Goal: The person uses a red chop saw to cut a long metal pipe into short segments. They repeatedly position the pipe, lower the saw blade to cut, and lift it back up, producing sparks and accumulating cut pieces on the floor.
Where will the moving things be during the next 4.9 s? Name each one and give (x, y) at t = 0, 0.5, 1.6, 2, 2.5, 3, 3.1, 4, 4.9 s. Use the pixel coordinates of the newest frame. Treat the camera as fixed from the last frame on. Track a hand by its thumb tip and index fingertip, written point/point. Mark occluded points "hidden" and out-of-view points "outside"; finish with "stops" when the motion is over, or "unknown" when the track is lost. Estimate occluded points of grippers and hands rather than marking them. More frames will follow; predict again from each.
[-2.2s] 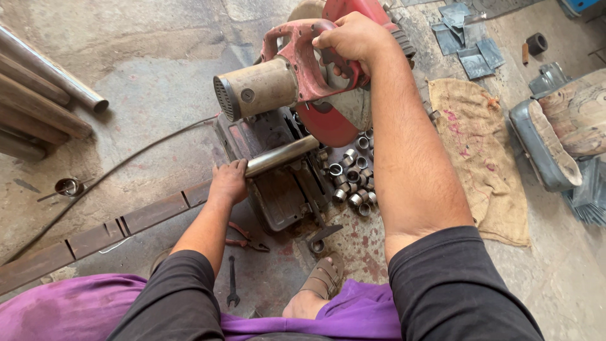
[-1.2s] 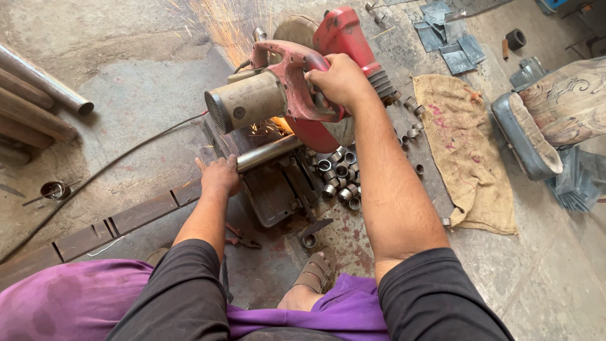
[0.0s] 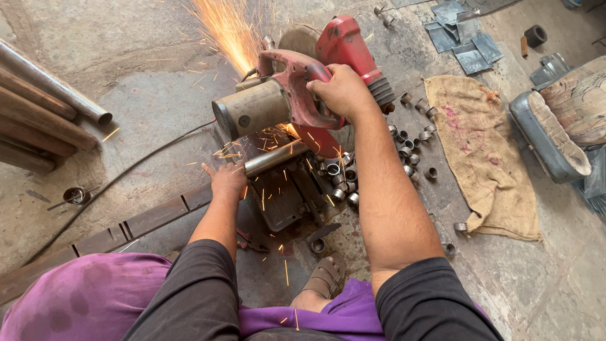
red chop saw: (301, 104) (302, 106) (303, 110) (304, 114) (304, 118) (304, 122) (304, 122) (305, 122) (289, 77)
right hand: (310, 87)/(315, 87) (311, 90)/(317, 90) (315, 105)/(321, 99) (317, 111)/(322, 103) (317, 119)/(325, 110) (319, 126)/(326, 114) (320, 127)/(327, 115) (322, 134)/(331, 121) (291, 34)/(299, 40)

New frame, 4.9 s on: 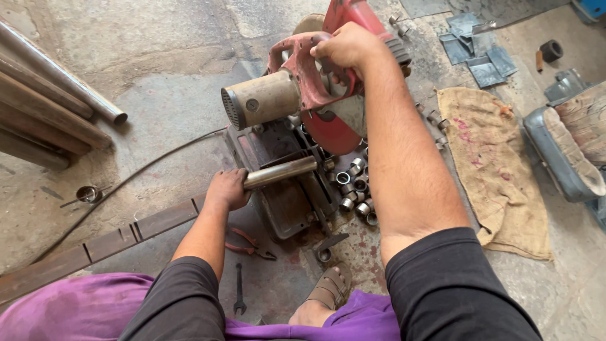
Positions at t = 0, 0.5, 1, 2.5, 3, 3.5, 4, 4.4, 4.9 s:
red chop saw: (311, 95) (307, 93) (304, 90) (306, 94) (309, 100) (312, 106) stops
short shiny steel pipe: (277, 173) (276, 165) (271, 148) (285, 163) (286, 162) (286, 162) (283, 163) stops
left hand: (249, 190)/(244, 177) (247, 184)/(245, 169) (249, 172)/(242, 153) (259, 186)/(249, 176) (262, 183)/(249, 173) (261, 182)/(248, 172) (259, 182)/(249, 171) (258, 182)/(249, 169) (252, 177)/(247, 165)
right hand: (315, 54)/(322, 60) (313, 52)/(323, 55) (310, 38)/(317, 41) (316, 53)/(320, 56) (318, 66)/(321, 68) (324, 83)/(324, 87) (323, 93)/(325, 95) (321, 90)/(325, 93) (321, 88)/(324, 88)

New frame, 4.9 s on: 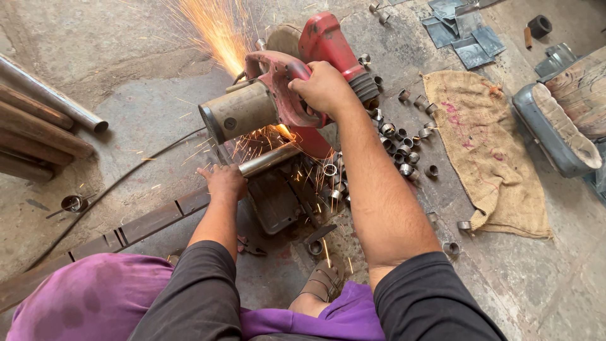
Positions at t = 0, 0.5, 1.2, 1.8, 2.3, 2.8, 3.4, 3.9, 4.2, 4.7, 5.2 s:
red chop saw: (286, 106) (286, 105) (290, 105) (292, 109) (291, 111) (292, 112) (294, 114) (294, 115) (295, 116) (296, 119) (291, 109)
right hand: (292, 86)/(297, 86) (292, 86)/(295, 87) (296, 91)/(299, 89) (299, 99)/(305, 97) (301, 107)/(307, 102) (303, 113)/(309, 104) (304, 119)/(312, 106) (305, 123)/(314, 109) (305, 125)/(313, 111) (311, 133)/(318, 119) (303, 102)/(303, 97)

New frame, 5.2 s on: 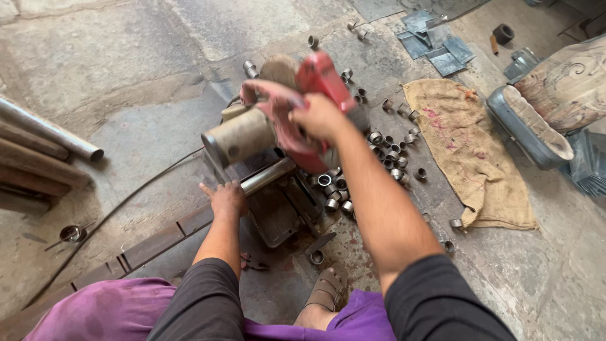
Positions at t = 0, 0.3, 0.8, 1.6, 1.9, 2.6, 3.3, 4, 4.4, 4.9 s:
red chop saw: (282, 125) (270, 107) (268, 112) (268, 117) (270, 119) (269, 120) (271, 117) (263, 122) stops
short shiny steel pipe: (266, 177) (258, 186) (257, 178) (264, 189) (266, 188) (269, 184) (256, 194) stops
red-handled pliers: (251, 262) (251, 262) (251, 262) (251, 262) (251, 262) (251, 262) (251, 262) (244, 274) (247, 259) (210, 223)
left hand: (237, 197)/(235, 187) (240, 207)/(227, 195) (255, 197)/(245, 189) (251, 208)/(243, 189) (251, 206)/(243, 185) (254, 203)/(241, 180) (252, 256)/(255, 241) (238, 274)/(234, 270) (231, 271)/(237, 264) (198, 240)/(192, 229)
right hand: (293, 118)/(293, 113) (267, 73)/(279, 77) (262, 66)/(275, 71) (267, 72)/(276, 74) (271, 78)/(280, 80) (266, 77)/(272, 77) (268, 70)/(273, 70) (266, 81)/(275, 82) (264, 77)/(272, 76) (264, 81)/(270, 81)

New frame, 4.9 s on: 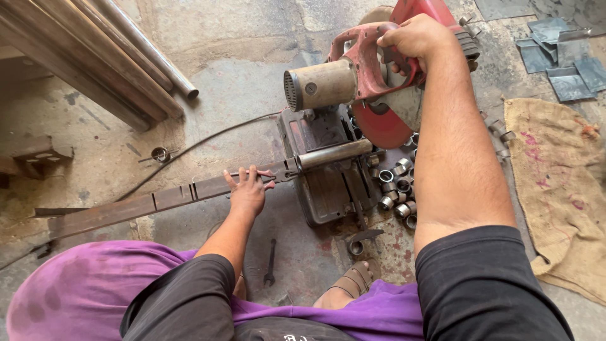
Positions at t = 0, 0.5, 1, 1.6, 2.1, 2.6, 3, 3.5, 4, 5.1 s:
red chop saw: (365, 83) (362, 85) (363, 89) (365, 92) (368, 95) (368, 101) stops
left hand: (262, 187)/(259, 176) (269, 184)/(268, 175) (280, 181)/(269, 170) (281, 179)/(273, 170) stops
right hand: (380, 43)/(384, 46) (380, 46)/(383, 49) (381, 50)/(385, 52) (381, 66)/(386, 66) (385, 76)/(387, 76) (385, 86)/(386, 87) (385, 86)/(386, 87) (387, 86)/(388, 88) (386, 88)/(390, 89) (385, 96)/(391, 96)

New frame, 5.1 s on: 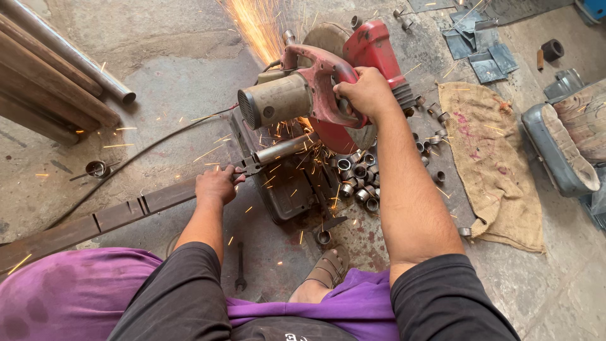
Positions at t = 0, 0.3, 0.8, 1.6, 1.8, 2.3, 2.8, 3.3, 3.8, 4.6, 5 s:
red chop saw: (321, 99) (322, 100) (323, 103) (324, 108) (323, 108) (325, 111) (325, 112) (326, 112) (324, 112) (305, 67) (304, 68)
short shiny steel pipe: (286, 149) (285, 149) (286, 150) (287, 151) (288, 150) (288, 150) (288, 150) (287, 149) (285, 147) (291, 152) (284, 129)
red-handled pliers: (241, 170) (242, 170) (242, 172) (243, 171) (243, 171) (244, 170) (244, 170) (245, 169) (244, 166) (242, 173) (249, 158)
left hand: (241, 180)/(233, 170) (241, 179)/(232, 170) (244, 178)/(232, 171) (240, 180)/(234, 171) (244, 179)/(234, 166) (245, 178)/(235, 169) (243, 179)/(235, 168) (241, 180)/(235, 168) (247, 173)/(235, 167) (240, 178)/(235, 168) (248, 164)/(240, 156)
right hand: (336, 89)/(341, 88) (336, 92)/(341, 91) (338, 98)/(342, 95) (340, 109)/(343, 105) (339, 111)/(343, 106) (340, 116)/(344, 110) (340, 122)/(345, 114) (342, 123)/(346, 113) (341, 127)/(345, 118) (314, 29)/(323, 32) (312, 29)/(319, 31)

